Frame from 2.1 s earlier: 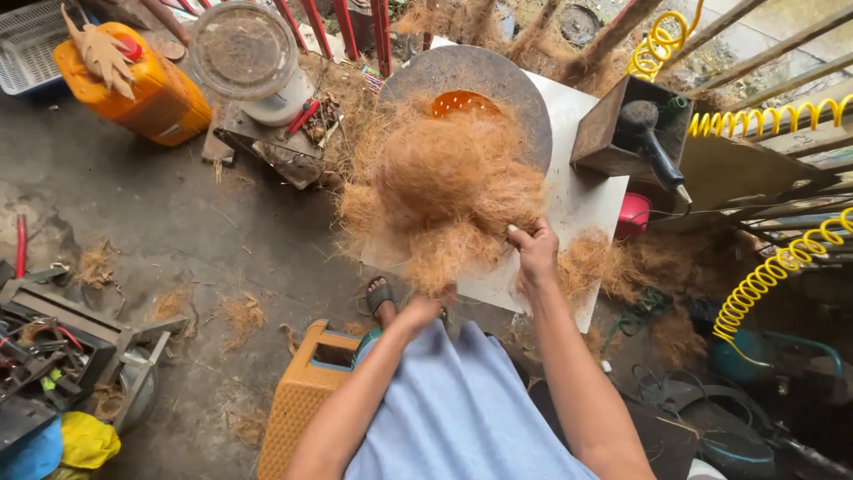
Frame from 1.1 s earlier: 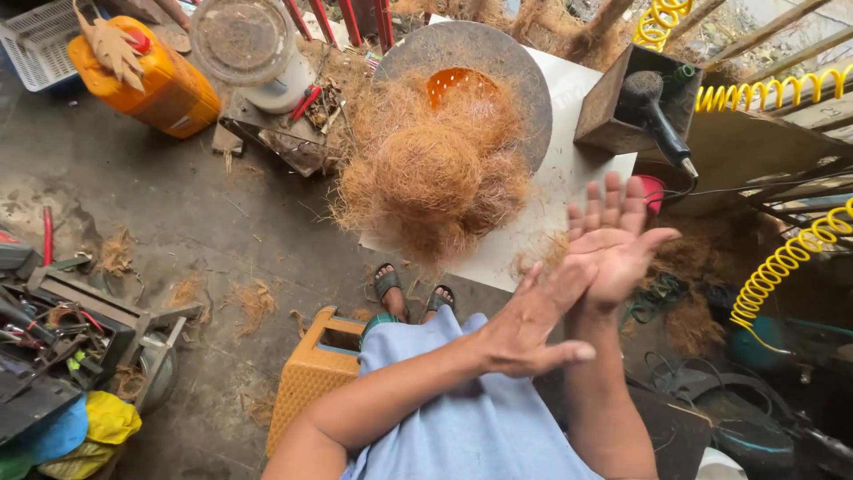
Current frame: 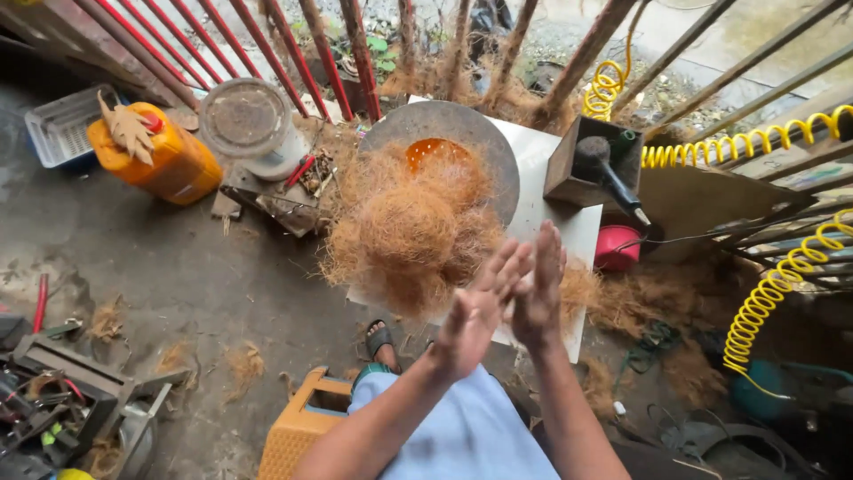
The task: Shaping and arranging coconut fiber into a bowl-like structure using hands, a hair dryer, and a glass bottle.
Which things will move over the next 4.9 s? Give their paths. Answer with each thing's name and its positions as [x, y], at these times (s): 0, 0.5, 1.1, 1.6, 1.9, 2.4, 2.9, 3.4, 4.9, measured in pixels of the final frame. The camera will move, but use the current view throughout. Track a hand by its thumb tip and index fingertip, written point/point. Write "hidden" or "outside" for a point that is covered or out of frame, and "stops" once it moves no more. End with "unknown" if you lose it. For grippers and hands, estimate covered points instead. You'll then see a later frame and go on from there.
flower-shaped coconut fiber bowl: [413, 224] [417, 221] [430, 224] [411, 217] [408, 219] [366, 228] [347, 273] [354, 283] [442, 227]
left hand: [449, 292]/[514, 233] [436, 247]/[400, 192] [412, 216]/[368, 170] [358, 207]/[328, 190] [372, 240]/[357, 202] [410, 281]/[391, 245] [339, 260]/[339, 236] [303, 263]/[314, 225] [363, 282]/[373, 264]
right hand: [524, 289]/[543, 225] [489, 263]/[506, 256] [500, 261]/[503, 231] [473, 256]/[472, 240] [459, 241]/[458, 229] [461, 204]/[419, 196] [352, 249]/[350, 224] [354, 230]/[353, 227] [405, 300]/[393, 288]

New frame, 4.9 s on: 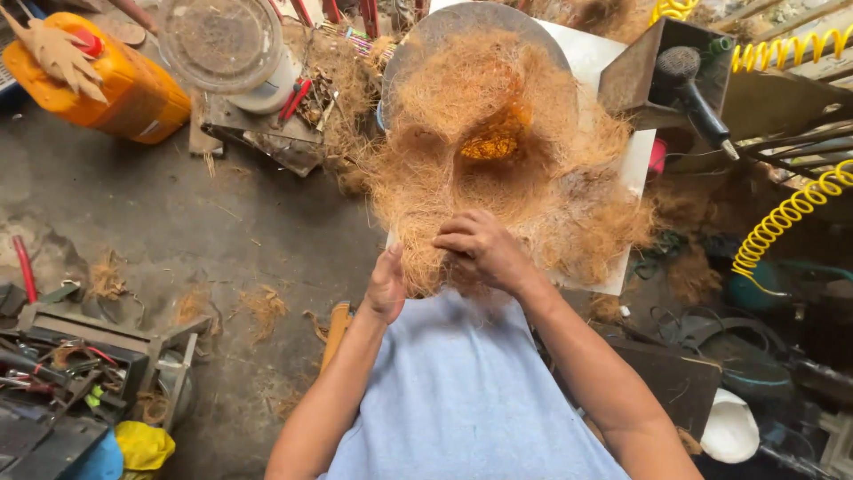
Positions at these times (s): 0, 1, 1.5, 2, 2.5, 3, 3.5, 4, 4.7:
flower-shaped coconut fiber bowl: [493, 171] [494, 170] [496, 165] [500, 159] [503, 162] [509, 164] [499, 164] [518, 178] [531, 174]
left hand: [407, 245]/[409, 218] [422, 266]/[398, 237] [419, 249]/[399, 224] [425, 258]/[407, 232] [408, 200]/[371, 175] [430, 188]/[427, 168] [425, 187]/[421, 156] [417, 184]/[412, 156] [429, 197]/[423, 173]
right hand: [449, 255]/[436, 244] [448, 249]/[436, 231] [476, 238]/[458, 221] [440, 254]/[446, 253] [445, 259]/[445, 254] [478, 175]/[477, 150] [474, 154]/[467, 122] [614, 232]/[642, 214] [646, 228]/[662, 225]

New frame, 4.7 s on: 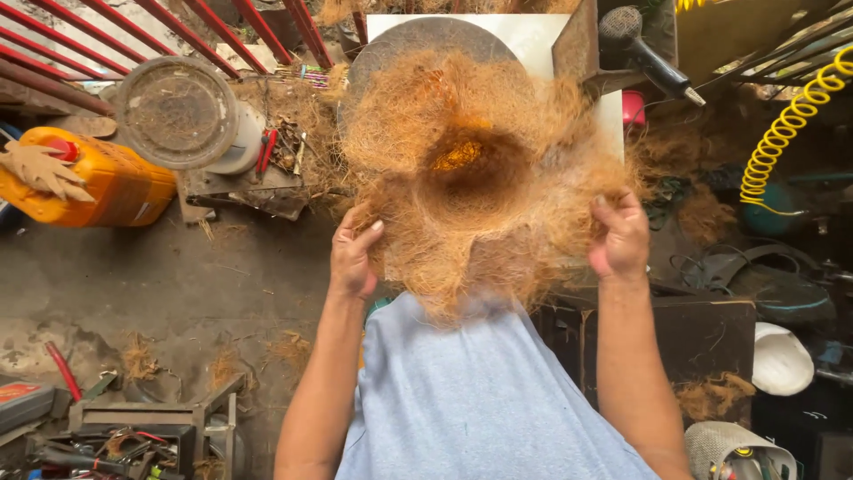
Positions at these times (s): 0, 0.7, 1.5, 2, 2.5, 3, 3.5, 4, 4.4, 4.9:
flower-shaped coconut fiber bowl: [473, 176] [468, 157] [491, 144] [500, 71] [472, 97] [487, 74] [464, 113] [457, 118] [463, 123] [488, 224]
gray disc mold with orange perforated bowl: [437, 104] [437, 104] [476, 129] [483, 108] [464, 83] [464, 83] [464, 83] [464, 83] [464, 83] [483, 199]
left hand: [381, 225]/[369, 203] [424, 250]/[410, 228] [422, 184]/[408, 160] [421, 110]/[414, 85] [355, 161]/[373, 140] [409, 124]/[382, 122] [400, 180]/[378, 173] [414, 183]/[387, 168] [357, 188]/[356, 182] [373, 291]/[374, 276]
right hand: [599, 197]/[613, 190] [596, 171]/[623, 155] [558, 196]/[570, 186] [589, 128]/[613, 101] [550, 148]/[554, 125] [569, 96]/[569, 62] [550, 169]/[548, 158] [538, 166]/[546, 149] [574, 168]/[570, 160] [585, 305]/[583, 281]

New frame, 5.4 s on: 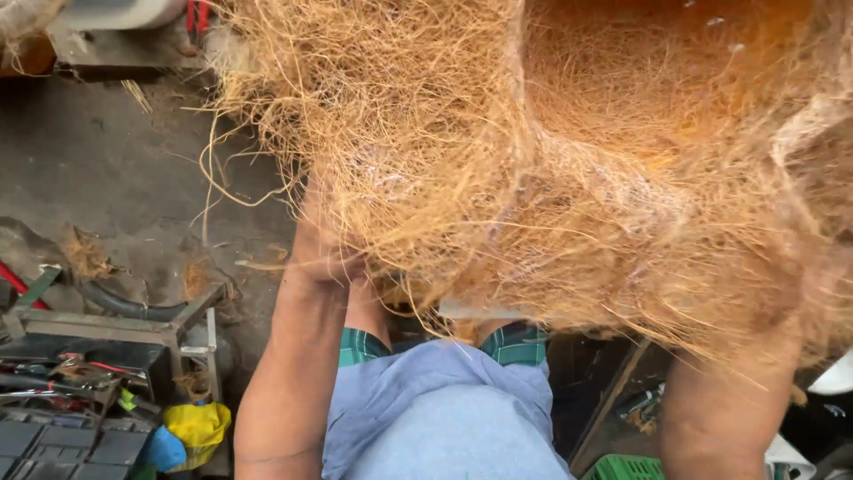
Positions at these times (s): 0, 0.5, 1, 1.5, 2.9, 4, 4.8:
flower-shaped coconut fiber bowl: [600, 113] [603, 104] [520, 58] [415, 150] [340, 243] [328, 233] [335, 230]
gray disc mold with orange perforated bowl: [666, 27] [592, 17] [534, 10] [412, 128] [336, 233] [322, 224] [330, 219]
left hand: [379, 218]/[385, 197] [357, 219]/[367, 200] [362, 209]/[372, 188] [349, 263]/[358, 233] [309, 359]/[289, 340] [258, 334]/[278, 347] [268, 319]/[291, 306]
right hand: [654, 217]/[655, 188] [655, 197]/[653, 176] [666, 146]/[663, 125] [611, 117]/[602, 95] [476, 197]/[469, 179] [342, 352]/[298, 319] [362, 358]/[329, 332]

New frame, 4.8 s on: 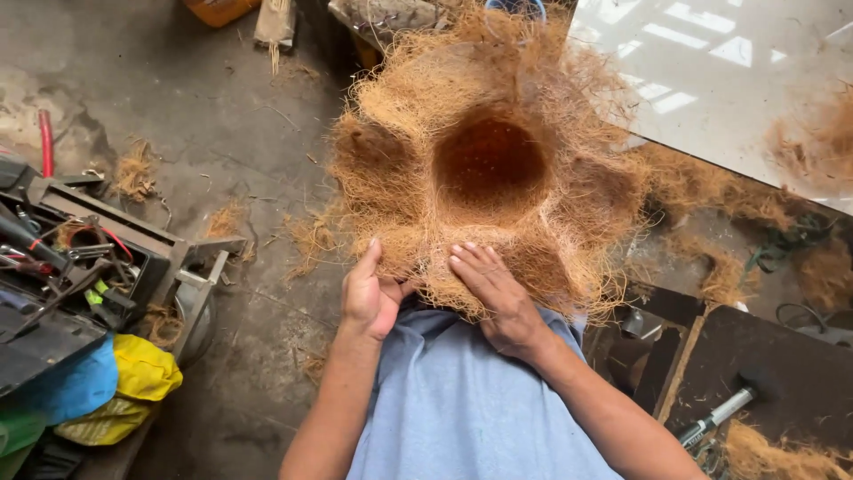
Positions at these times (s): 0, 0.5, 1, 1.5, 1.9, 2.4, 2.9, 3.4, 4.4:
flower-shaped coconut fiber bowl: [486, 173] [478, 178] [476, 175] [463, 169] [468, 168] stops
gray disc mold with orange perforated bowl: [490, 160] [482, 170] [478, 163] [466, 158] [471, 157] [466, 156] [478, 159] [465, 159] [472, 161]
left hand: [371, 243]/[393, 241] [366, 255]/[387, 252] [308, 222]/[303, 201] [290, 238]/[275, 231] [454, 319]/[423, 330] [437, 290]/[438, 269] [440, 303]/[429, 279] [500, 283]/[519, 270] [503, 279]/[511, 275]
right hand: [471, 292]/[448, 259] [480, 296]/[462, 260] [568, 303]/[563, 285] [608, 240]/[605, 225] [560, 275]/[547, 267] [555, 278]/[565, 253] [563, 281]/[554, 267] [544, 277]/[530, 262] [603, 263]/[543, 245]

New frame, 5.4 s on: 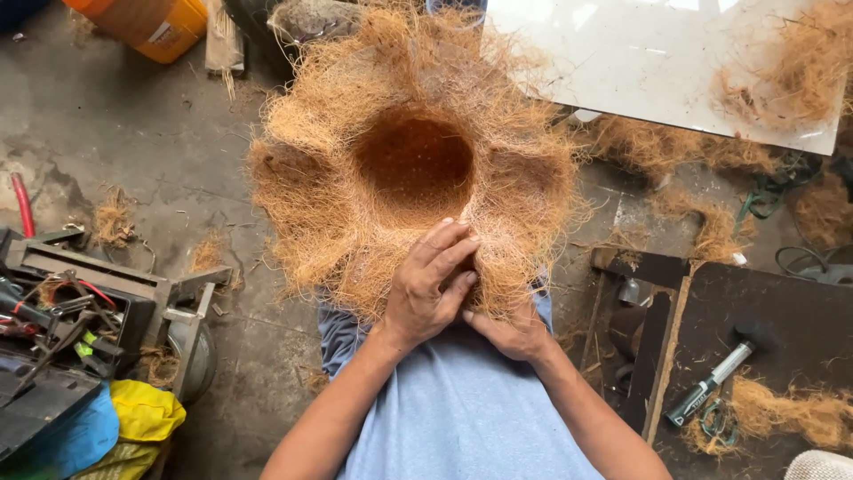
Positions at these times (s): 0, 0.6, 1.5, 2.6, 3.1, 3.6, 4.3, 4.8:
left hand: [475, 274]/[479, 242] [466, 270]/[493, 247] [450, 256]/[479, 224] [457, 249]/[430, 224] [360, 198]/[383, 186] [431, 221]/[429, 211] [454, 244]/[470, 218] [472, 244]/[487, 229]
right hand: [457, 310]/[461, 289] [471, 306]/[474, 271] [483, 272]/[489, 248] [448, 223]/[457, 198] [446, 210]/[453, 208] [479, 206]/[475, 183] [483, 257]/[493, 234] [485, 263]/[501, 235]

